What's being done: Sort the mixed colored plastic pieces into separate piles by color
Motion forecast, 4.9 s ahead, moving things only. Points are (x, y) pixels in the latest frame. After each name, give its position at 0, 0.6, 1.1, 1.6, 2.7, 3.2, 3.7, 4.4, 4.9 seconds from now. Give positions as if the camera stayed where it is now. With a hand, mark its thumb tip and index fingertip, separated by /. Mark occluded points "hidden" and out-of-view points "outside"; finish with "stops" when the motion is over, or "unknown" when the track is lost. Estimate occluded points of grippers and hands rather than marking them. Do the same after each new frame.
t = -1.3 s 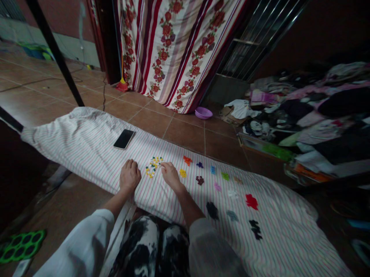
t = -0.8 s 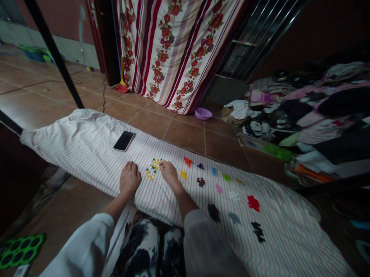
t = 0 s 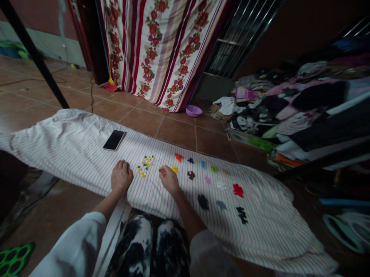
small green plastic piece: (160, 170) (172, 187) hidden hidden hidden hidden hidden hidden hidden
small green plastic piece: hidden hidden hidden hidden hidden (147, 165) (152, 168) (179, 185) (177, 186)
right hand: (161, 173)/(159, 171) (175, 188)/(170, 188) (173, 187)/(169, 189) (171, 192)/(168, 192) (149, 170)/(145, 169) (148, 169)/(146, 167) (154, 170)/(150, 169) (182, 188)/(178, 185) (180, 188)/(175, 188)

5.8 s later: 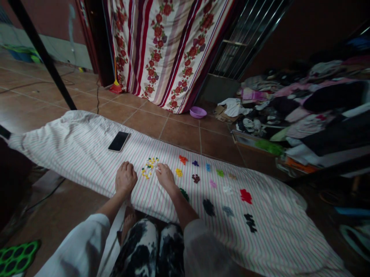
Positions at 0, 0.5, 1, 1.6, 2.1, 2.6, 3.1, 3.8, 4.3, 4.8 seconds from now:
small tan plastic piece: hidden (157, 165) (165, 167) (225, 175) (233, 176) (232, 176) hidden hidden hidden hidden
right hand: (158, 170)/(156, 166) (158, 167)/(156, 167) (165, 170)/(163, 168) (226, 177)/(222, 175) (233, 176)/(233, 176) (235, 178)/(232, 176) (227, 174)/(221, 171) (167, 175)/(162, 174) (150, 165)/(148, 164) (150, 166)/(148, 165)

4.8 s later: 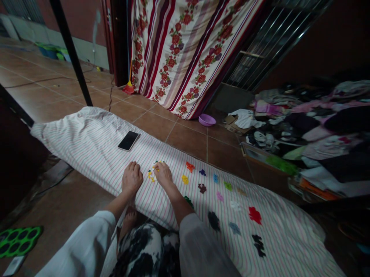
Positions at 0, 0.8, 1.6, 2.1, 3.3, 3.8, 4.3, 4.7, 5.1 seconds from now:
small tan plastic piece: hidden hidden (157, 165) (177, 172) (241, 193) hidden hidden hidden hidden
right hand: (157, 169)/(154, 168) (155, 169)/(152, 169) (158, 169)/(155, 167) (178, 176)/(174, 173) (243, 196)/(240, 190) unknown

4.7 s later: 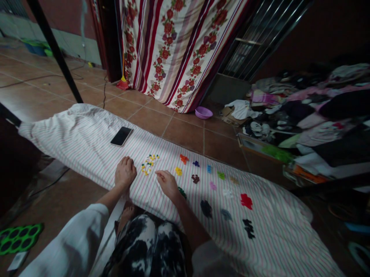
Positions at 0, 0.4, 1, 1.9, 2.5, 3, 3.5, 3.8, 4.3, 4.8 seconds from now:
small white plastic piece: hidden (148, 172) (154, 172) (231, 194) (231, 195) hidden hidden hidden hidden hidden
right hand: (159, 176)/(154, 173) (150, 175)/(146, 173) (155, 173)/(153, 172) (235, 197)/(231, 193) (235, 199)/(230, 193) (230, 194)/(226, 188) (186, 178)/(181, 176) (165, 175)/(159, 173) (153, 168)/(148, 165) (151, 167)/(150, 165)

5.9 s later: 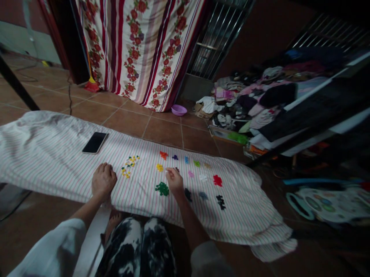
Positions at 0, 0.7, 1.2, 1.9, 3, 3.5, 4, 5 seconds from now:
small white plastic piece: (166, 169) (206, 180) hidden hidden hidden hidden hidden hidden
small white plastic piece: hidden hidden hidden hidden (137, 161) (154, 165) (191, 171) (202, 173)
right hand: (168, 173)/(165, 170) (210, 184)/(207, 180) unknown

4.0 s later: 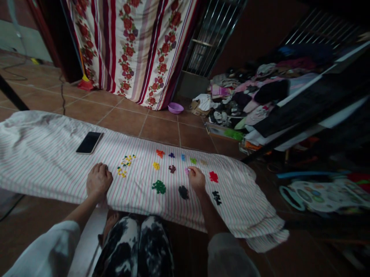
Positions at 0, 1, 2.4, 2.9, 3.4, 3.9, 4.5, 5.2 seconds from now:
small white plastic piece: (188, 168) (199, 170) hidden hidden hidden hidden hidden hidden
small white plastic piece: hidden hidden hidden hidden hidden (132, 165) (191, 171) (202, 177)
right hand: (189, 172)/(185, 169) (201, 171)/(197, 171) (135, 171)/(130, 170) (125, 165)/(122, 165) (122, 164)/(122, 163) (133, 169)/(131, 167) (193, 174)/(190, 171) (204, 180)/(202, 176)

